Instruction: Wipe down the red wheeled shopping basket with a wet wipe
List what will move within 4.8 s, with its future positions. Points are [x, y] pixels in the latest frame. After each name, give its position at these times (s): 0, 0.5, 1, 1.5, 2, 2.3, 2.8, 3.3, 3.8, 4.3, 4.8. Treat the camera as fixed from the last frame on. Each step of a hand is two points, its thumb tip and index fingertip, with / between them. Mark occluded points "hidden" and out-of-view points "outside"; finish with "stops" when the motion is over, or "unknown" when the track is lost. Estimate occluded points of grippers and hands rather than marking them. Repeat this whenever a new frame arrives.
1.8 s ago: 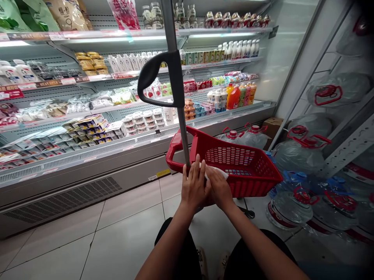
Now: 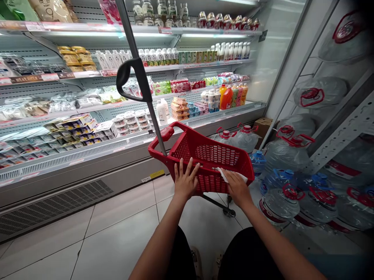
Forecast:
red wheeled shopping basket: [205, 162] [200, 160] [197, 164] [197, 162] [193, 164] [189, 163] [187, 164] [188, 164] [191, 165] stops
white wet wipe: [230, 175] [214, 184] [222, 189] [214, 194] [215, 192] [197, 196] [184, 200] [185, 183] [205, 166] [226, 156] [214, 163]
left hand: [196, 177]/[200, 164] [209, 184]/[209, 171] [196, 183]/[188, 170] [203, 187]/[199, 174] [186, 184]/[185, 171] [192, 193]/[188, 178] [168, 190]/[163, 177] [177, 191]/[173, 178] [170, 189]/[164, 176] [194, 190]/[190, 174] [193, 188]/[189, 173]
right hand: [231, 182]/[222, 168] [222, 194]/[213, 179] [234, 195]/[221, 183] [217, 206]/[206, 192] [224, 200]/[211, 188] [208, 201]/[194, 194] [194, 203]/[179, 197] [195, 189]/[182, 180] [213, 174]/[203, 163] [234, 165]/[226, 152] [225, 171]/[214, 160]

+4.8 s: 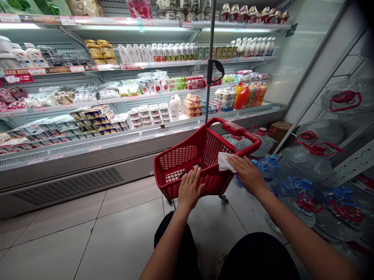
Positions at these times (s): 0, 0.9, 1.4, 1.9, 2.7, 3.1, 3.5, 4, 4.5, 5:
red wheeled shopping basket: [204, 162] [199, 158] [195, 157] [199, 155] [209, 155] [210, 158] [208, 158] [208, 157] [213, 162] [217, 164]
white wet wipe: [227, 162] [223, 151] [194, 173] [202, 173] [217, 185] [235, 185] [224, 188] [224, 181] [244, 178] [232, 176]
left hand: [203, 184]/[200, 169] [184, 187]/[181, 172] [195, 191]/[187, 175] [190, 184]/[191, 172] [194, 179]/[195, 170] [212, 195]/[212, 180] [214, 190]/[214, 173] [213, 184]/[215, 170] [202, 174]/[204, 161] [194, 164]/[195, 152]
right hand: [238, 170]/[227, 158] [230, 160]/[222, 149] [202, 181]/[191, 170] [210, 179]/[200, 169] [227, 198]/[217, 184] [241, 198]/[236, 182] [230, 199]/[224, 185] [230, 191]/[226, 175] [248, 189]/[246, 173] [238, 187]/[232, 172]

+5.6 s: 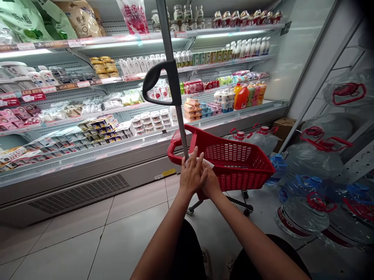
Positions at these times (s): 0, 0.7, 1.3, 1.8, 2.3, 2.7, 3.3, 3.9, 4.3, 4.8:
red wheeled shopping basket: [222, 162] [222, 165] [220, 164] [221, 165] [220, 163] [219, 163] [217, 161] [210, 159] [206, 161] [205, 164]
white wet wipe: [226, 173] [218, 168] [250, 176] [210, 170] [243, 175] [226, 173] [233, 175] [228, 192] [234, 185] [226, 198]
left hand: [206, 169]/[204, 153] [203, 173]/[205, 159] [199, 177]/[199, 160] [198, 176]/[199, 160] [206, 181]/[213, 164] [205, 181]/[212, 165] [218, 184]/[223, 169] [220, 182]/[216, 169] [206, 180]/[198, 167] [208, 190]/[203, 175]

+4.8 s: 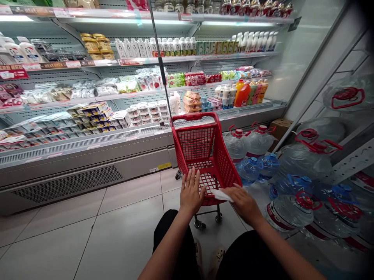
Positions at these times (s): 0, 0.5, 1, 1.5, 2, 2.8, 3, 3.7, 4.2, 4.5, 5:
red wheeled shopping basket: [203, 159] [203, 158] [210, 158] [214, 159] [211, 165] [206, 164] [206, 164] [206, 163] [200, 159] [195, 157] [192, 155]
white wet wipe: [221, 194] [204, 203] [213, 175] [223, 167] [213, 178] [230, 163] [249, 152] [224, 163] [202, 167] [210, 159] [202, 180]
left hand: [204, 186]/[200, 171] [186, 180]/[184, 168] [187, 182]/[187, 170] [185, 181]/[178, 168] [206, 188]/[204, 173] [199, 186]/[198, 171] [198, 185]/[197, 171] [198, 184]/[196, 169] [207, 184]/[201, 167] [193, 189]/[191, 173] [201, 195]/[195, 174]
right hand: [230, 199]/[220, 190] [219, 205]/[204, 199] [223, 183]/[213, 170] [233, 177]/[222, 164] [225, 185]/[214, 172] [240, 173]/[231, 160] [256, 162]/[251, 148] [233, 172]/[225, 160] [209, 178]/[201, 166] [219, 167]/[210, 157] [200, 193]/[189, 181]

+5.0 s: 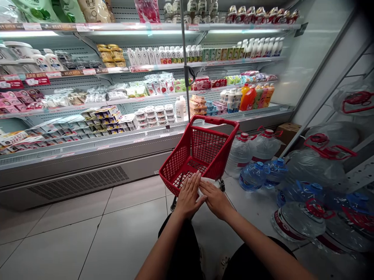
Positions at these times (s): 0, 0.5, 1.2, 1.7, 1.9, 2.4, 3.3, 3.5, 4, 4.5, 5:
red wheeled shopping basket: [199, 156] [200, 157] [208, 157] [210, 156] [214, 156] [221, 157] [224, 162] [226, 164] [233, 165] [235, 165] [231, 167]
white wet wipe: [207, 182] [213, 172] [223, 187] [232, 180] [230, 182] [241, 185] [259, 190] [262, 186] [233, 173] [213, 162] [263, 183]
left hand: [207, 197]/[201, 175] [190, 188]/[191, 172] [199, 186]/[198, 173] [207, 186]/[206, 175] [217, 193]/[216, 178] [218, 190]/[223, 171] [201, 173]/[210, 161] [202, 174]/[210, 160] [209, 168]/[213, 154] [211, 167]/[214, 150] [211, 171]/[215, 156]
right hand: [206, 194]/[195, 182] [220, 182]/[213, 170] [229, 199]/[222, 184] [238, 193]/[236, 178] [229, 193]/[228, 179] [244, 197]/[243, 182] [259, 203]/[262, 188] [255, 195]/[261, 181] [234, 186]/[231, 171] [200, 170]/[197, 156] [259, 190]/[260, 175]

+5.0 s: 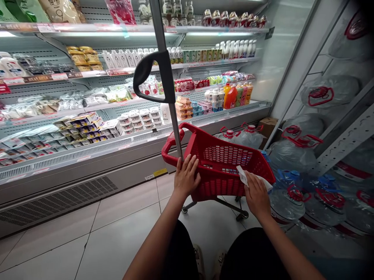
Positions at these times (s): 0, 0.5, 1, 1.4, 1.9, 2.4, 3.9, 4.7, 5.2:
red wheeled shopping basket: [218, 166] [220, 165] [219, 164] [215, 163] [210, 161] [207, 161] [198, 163] stops
white wet wipe: [248, 178] [218, 172] [245, 176] [237, 175] [237, 183] [221, 194] [200, 197] [193, 184] [187, 180]
left hand: [198, 173]/[201, 158] [202, 174]/[204, 159] [210, 177]/[211, 164] [204, 174]/[207, 161] [219, 181]/[221, 168] [210, 177]/[206, 166] [187, 182]/[185, 171] [187, 197]/[184, 182] [184, 190]/[182, 179]
right hand: [245, 185]/[245, 171] [218, 181]/[216, 167] [240, 183]/[239, 170] [236, 183]/[233, 171] [237, 192]/[234, 178] [229, 208]/[218, 195] [212, 207]/[198, 199] [206, 190]/[193, 182] [197, 188]/[186, 179]

